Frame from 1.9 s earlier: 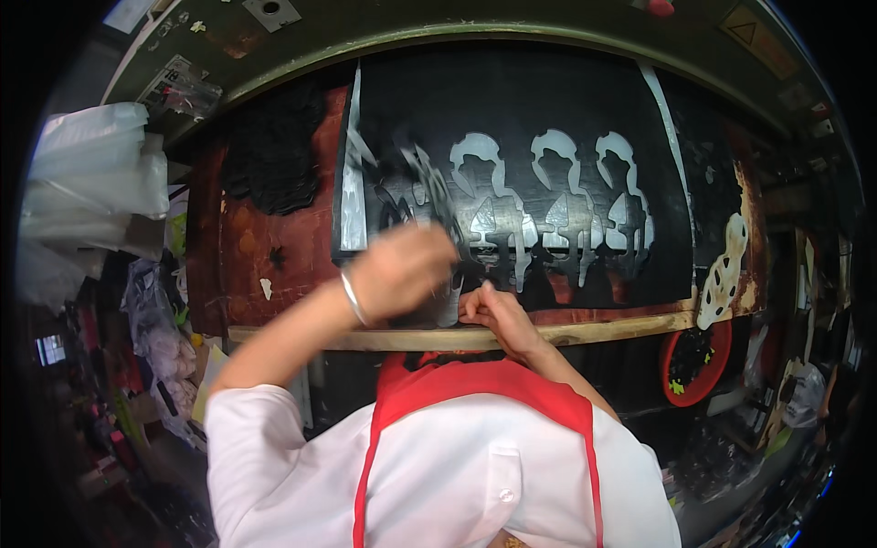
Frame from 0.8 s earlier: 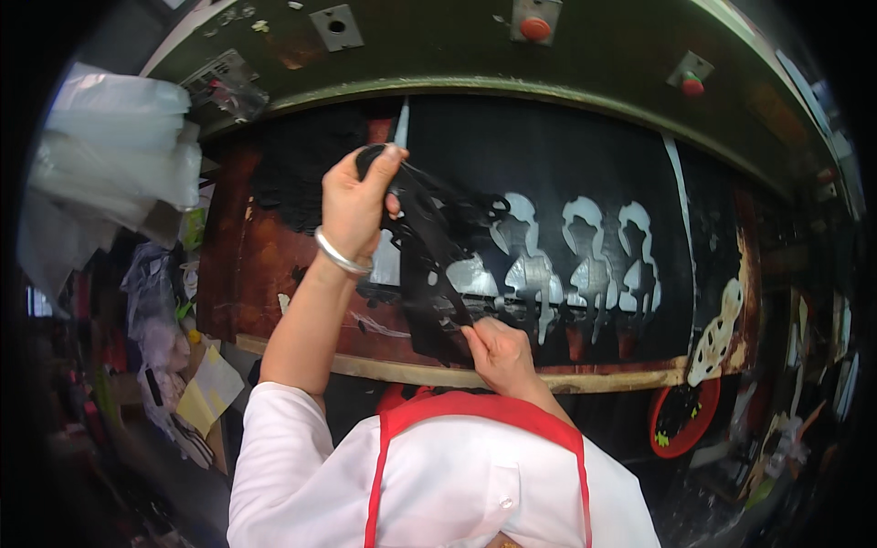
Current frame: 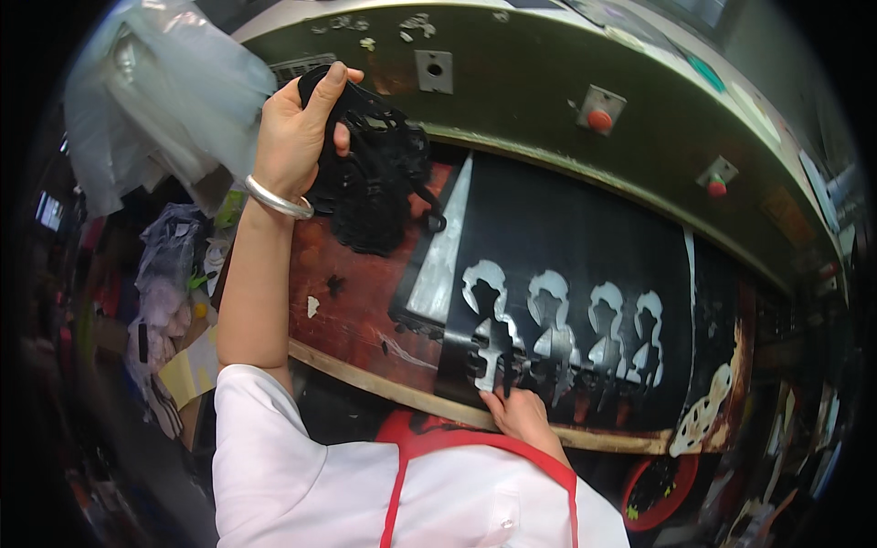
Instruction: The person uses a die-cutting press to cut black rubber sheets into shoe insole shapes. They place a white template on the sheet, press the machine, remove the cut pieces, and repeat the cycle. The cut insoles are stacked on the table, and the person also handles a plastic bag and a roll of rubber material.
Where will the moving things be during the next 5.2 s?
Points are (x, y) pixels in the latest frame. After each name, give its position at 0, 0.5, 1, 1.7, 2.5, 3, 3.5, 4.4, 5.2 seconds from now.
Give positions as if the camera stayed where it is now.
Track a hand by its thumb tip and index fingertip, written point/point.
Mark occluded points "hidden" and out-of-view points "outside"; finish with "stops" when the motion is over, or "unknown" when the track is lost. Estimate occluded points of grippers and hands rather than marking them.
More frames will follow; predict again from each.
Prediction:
white sole-shaped cutting die: (704, 411) (704, 411) (704, 411) (704, 411) (703, 394) (710, 400) (710, 336) (508, 261) (508, 261)
large black rubber sheet: (569, 288) (567, 274) (567, 274) (567, 277) (572, 284) (587, 297) (578, 269) (576, 290) (575, 335)
bunch of black rubber cutouts: (377, 144) (299, 163) (262, 189) (317, 252) stops
red-brown sliding press table with cutting board: (514, 301) (514, 301) (514, 301) (514, 301) (514, 301) (514, 301) (514, 301) (514, 301) (518, 327)
left hand: (339, 65)/(358, 82) (281, 131)/(293, 136) (250, 170)/(247, 165) (448, 338)/(449, 330) (422, 233)/(406, 220) (424, 266)/(413, 243) (462, 271)/(453, 243) (455, 262)/(456, 239) (445, 311)/(428, 322)
right hand: (484, 393)/(497, 402) (519, 417)/(525, 406) (562, 387)/(563, 379) (690, 392)/(691, 396) (661, 419)/(699, 409) (720, 436)/(710, 402) (715, 372)/(707, 339) (630, 277)/(660, 263) (704, 363)/(725, 372)

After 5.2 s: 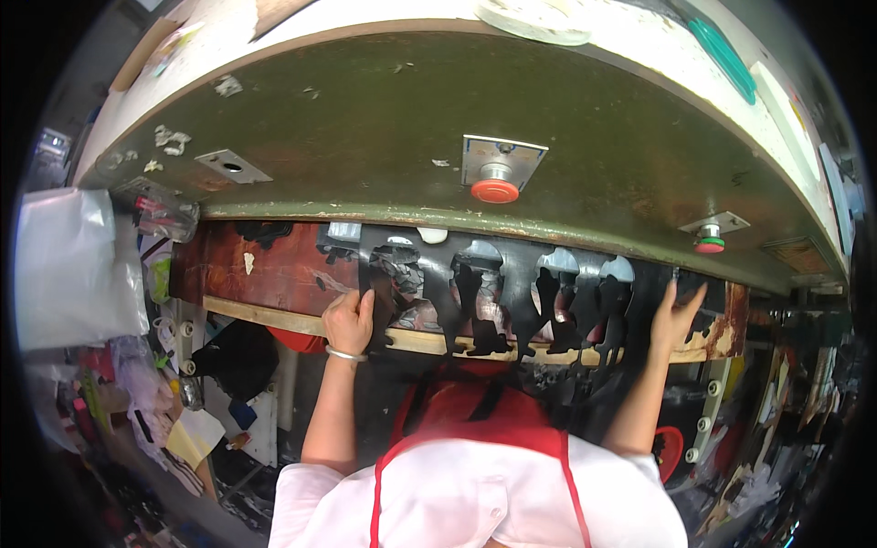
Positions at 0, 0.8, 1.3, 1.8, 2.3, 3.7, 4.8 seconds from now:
white sole-shaped cutting die: (433, 234) (426, 242) (427, 270) (427, 267) (425, 278) hidden (482, 259)
large black rubber sheet: (510, 281) (495, 361) (495, 361) (495, 361) (495, 361) (511, 272) (542, 308)
red-brown sliding press table with cutting board: (459, 288) (437, 328) (437, 328) (437, 328) (437, 328) (470, 278) (461, 303)
left hand: (370, 291)/(358, 306) (448, 301)/(438, 281) (451, 333)/(440, 327) (451, 333)/(445, 327) (343, 346)/(334, 319) (367, 283)/(359, 294) (364, 383)/(360, 387)
right hand: (674, 280)/(702, 284) (550, 279)/(562, 259) (457, 353)/(467, 329) (468, 349)/(475, 331) (398, 375)/(423, 326) (691, 204)/(739, 224) (462, 322)/(494, 268)

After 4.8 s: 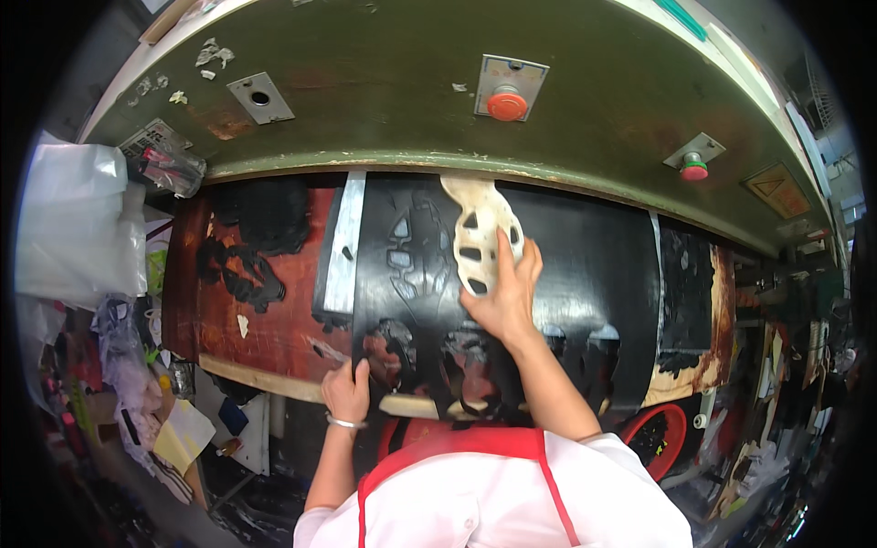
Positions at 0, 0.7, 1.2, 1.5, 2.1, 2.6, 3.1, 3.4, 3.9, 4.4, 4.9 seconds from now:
white sole-shaped cutting die: (482, 230) (587, 288) (546, 225) (541, 213) (541, 213) (541, 213) (547, 263) (655, 299) (689, 380) (615, 269) (602, 225)
large black rubber sheet: (541, 281) (502, 305) (497, 291) (491, 270) (489, 264) (482, 280) (485, 294) stops
red-brown sliding press table with cutting board: (459, 288) (463, 311) (466, 301) (472, 284) (477, 271) (476, 287) (480, 307) stops
left hand: (364, 360)/(359, 367) (361, 411)/(363, 415) (360, 352)/(354, 364) (356, 294)/(350, 308) (344, 249)/(342, 262) (324, 316)/(334, 326) (387, 324)/(385, 288) (380, 340)/(381, 305) (376, 324)/(377, 291) (339, 336)/(338, 313) (345, 340)/(340, 329)
right hand: (465, 288)/(497, 229) (569, 367)/(612, 336) (531, 265)/(583, 217) (675, 168)/(717, 176) (647, 257)/(649, 265) (631, 289)/(656, 278) (536, 333)/(576, 283) (640, 363)/(668, 336) (697, 408)/(684, 377) (571, 319)/(621, 297) (586, 291)/(600, 289)

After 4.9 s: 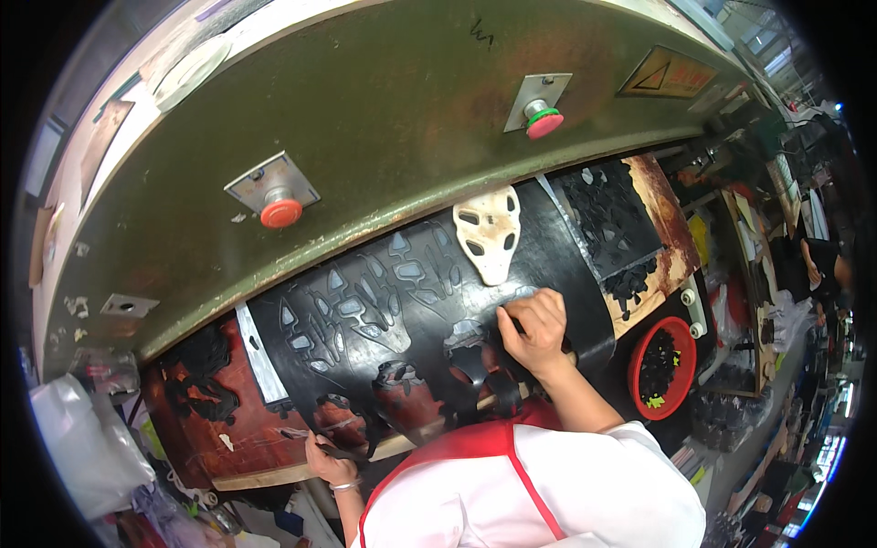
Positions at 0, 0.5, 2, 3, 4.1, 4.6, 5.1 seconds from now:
white sole-shaped cutting die: (488, 227) hidden (537, 296) (649, 294) (652, 312) stops
large black rubber sheet: (425, 315) (394, 302) (430, 325) (430, 325) (447, 335) (435, 351) (443, 334)
bunch of black rubber cutouts: hidden hidden hidden (539, 335) (443, 322) (465, 386) (457, 366)
red-brown sliding press table with cutting board: (425, 329) (408, 311) (412, 318) stops
left hand: (318, 436)/(311, 428) (280, 369)/(275, 362) (362, 441)/(356, 426) (538, 386)/(540, 372) (459, 376)/(466, 357) (458, 396)/(467, 387) (418, 336)/(424, 337)
right hand: (500, 303)/(513, 295) (501, 139)/(578, 112) (519, 356)/(557, 296) (629, 337)/(660, 301) (516, 393)/(513, 420) (503, 430)/(520, 423) (491, 398)/(490, 410)

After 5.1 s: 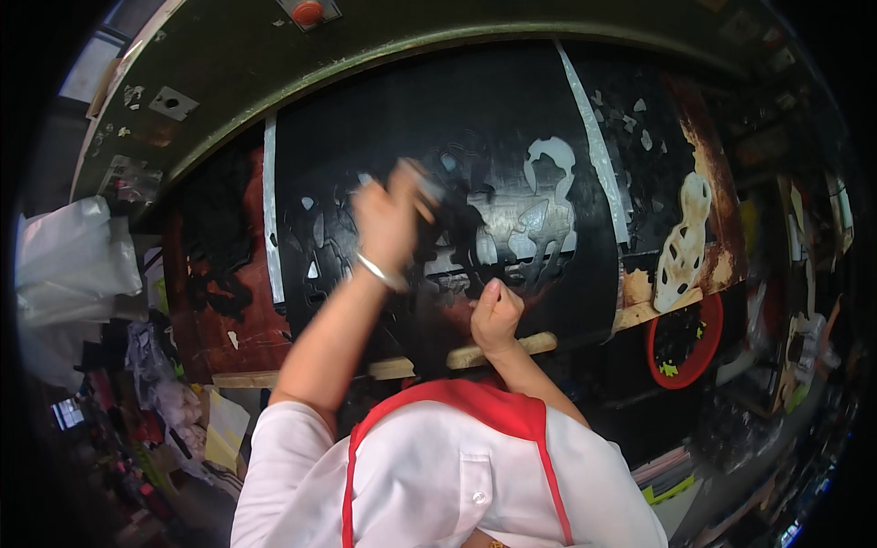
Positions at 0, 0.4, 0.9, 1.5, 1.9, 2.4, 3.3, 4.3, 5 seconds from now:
large black rubber sheet: (445, 192) (434, 215) (402, 225) (410, 213) (404, 221) (386, 237) (377, 230) (375, 236) (351, 227)
bunch of black rubber cutouts: (445, 212) (235, 70) (365, 241) (375, 245) (285, 186) (212, 201) (301, 260) (252, 265) (208, 297)
left hand: (407, 164)/(417, 175) (222, 30)/(237, 26) (375, 281)/(384, 273) (390, 267)/(399, 267) (213, 137)/(231, 140) (240, 245)/(240, 233) (329, 318)/(329, 303) (208, 266)/(216, 254) (232, 278)/(227, 275)
right hand: (485, 280)/(483, 298) (441, 314)/(445, 308) (437, 335)/(449, 331) (407, 301)/(414, 318) (394, 308)/(406, 320) (363, 344)/(363, 344) (366, 331)/(390, 344) (312, 292)/(298, 259) (353, 338)/(352, 322)

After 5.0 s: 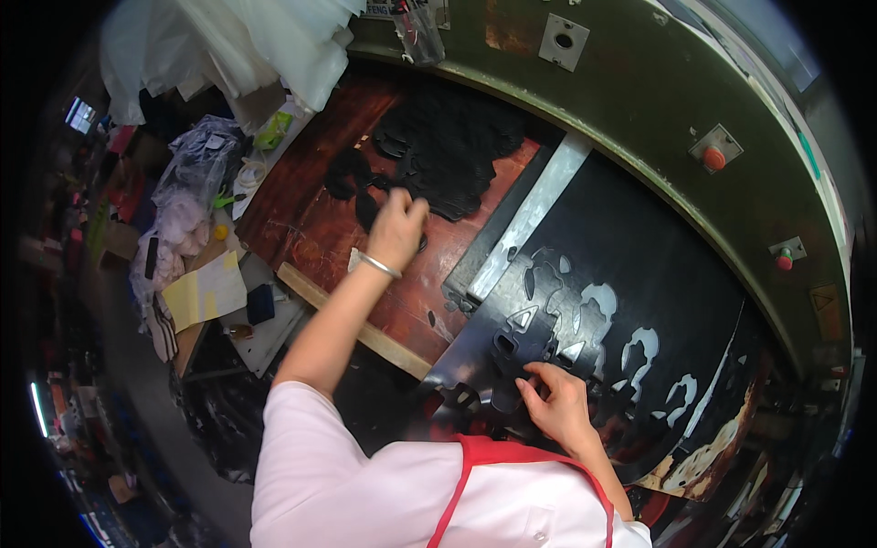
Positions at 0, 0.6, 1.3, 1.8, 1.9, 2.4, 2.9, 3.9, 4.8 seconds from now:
large black rubber sheet: (610, 315) (621, 327) (629, 349) (633, 349) (633, 349) (638, 343) (607, 319) (609, 292) (637, 332)
single black rubber cutout: (518, 329) (518, 329) (503, 291) (542, 293) (544, 292) (528, 288) (479, 259) (393, 210) (393, 210)
left hand: (420, 214)/(420, 207) (513, 397)/(527, 358) (453, 304)/(484, 311) (531, 316)/(543, 332) (542, 319)/(546, 338) (494, 254)/(505, 281) (327, 86)/(324, 85) (562, 290)/(563, 258) (537, 280)/(549, 262)
right hand: (522, 382)/(530, 369) (573, 375)/(566, 375) (544, 377)/(540, 374) (520, 354)/(541, 349) (527, 351)/(541, 346) (575, 338)/(571, 357) (613, 364)/(610, 371) (674, 373)/(682, 362) (718, 466)/(717, 442)

